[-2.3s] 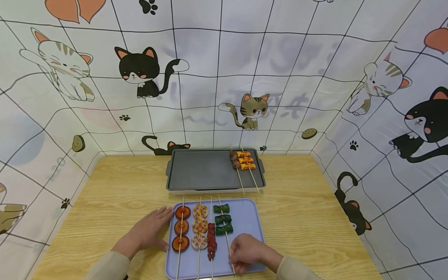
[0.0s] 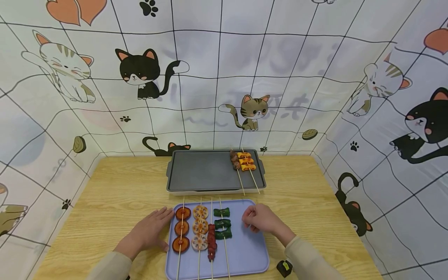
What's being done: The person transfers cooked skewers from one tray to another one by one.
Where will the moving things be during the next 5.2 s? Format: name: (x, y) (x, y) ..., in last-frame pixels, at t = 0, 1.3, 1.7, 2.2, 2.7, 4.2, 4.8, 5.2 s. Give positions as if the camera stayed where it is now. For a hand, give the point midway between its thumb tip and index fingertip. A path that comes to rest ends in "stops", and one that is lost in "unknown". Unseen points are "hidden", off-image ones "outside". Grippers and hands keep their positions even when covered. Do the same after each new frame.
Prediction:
brown meat skewer: (235, 161) (235, 161) (235, 161) (236, 161) (235, 161) (230, 167) (231, 184) (231, 196)
right hand: (246, 221) (246, 194) (245, 192) (243, 187) (241, 186) (233, 207) (238, 229) (241, 245)

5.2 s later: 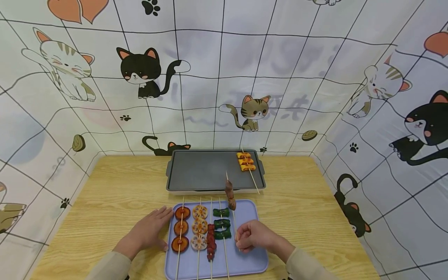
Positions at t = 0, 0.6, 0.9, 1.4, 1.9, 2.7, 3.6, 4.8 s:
brown meat skewer: (230, 196) (229, 213) (232, 217) stops
right hand: (240, 245) (247, 264) (253, 269) (253, 269) (247, 264) (243, 266) (251, 231) (261, 193)

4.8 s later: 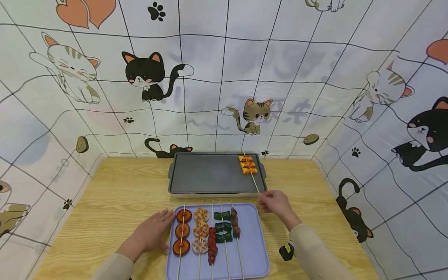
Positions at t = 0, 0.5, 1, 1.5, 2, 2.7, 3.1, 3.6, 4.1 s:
yellow skewer with red sauce: (248, 165) (247, 165) (248, 164) (248, 165) (245, 164) (250, 170) (250, 180) (240, 198) (242, 214)
right hand: (263, 197) (261, 196) (261, 192) (259, 190) (257, 190) (252, 208) (256, 223) (255, 243) (259, 261)

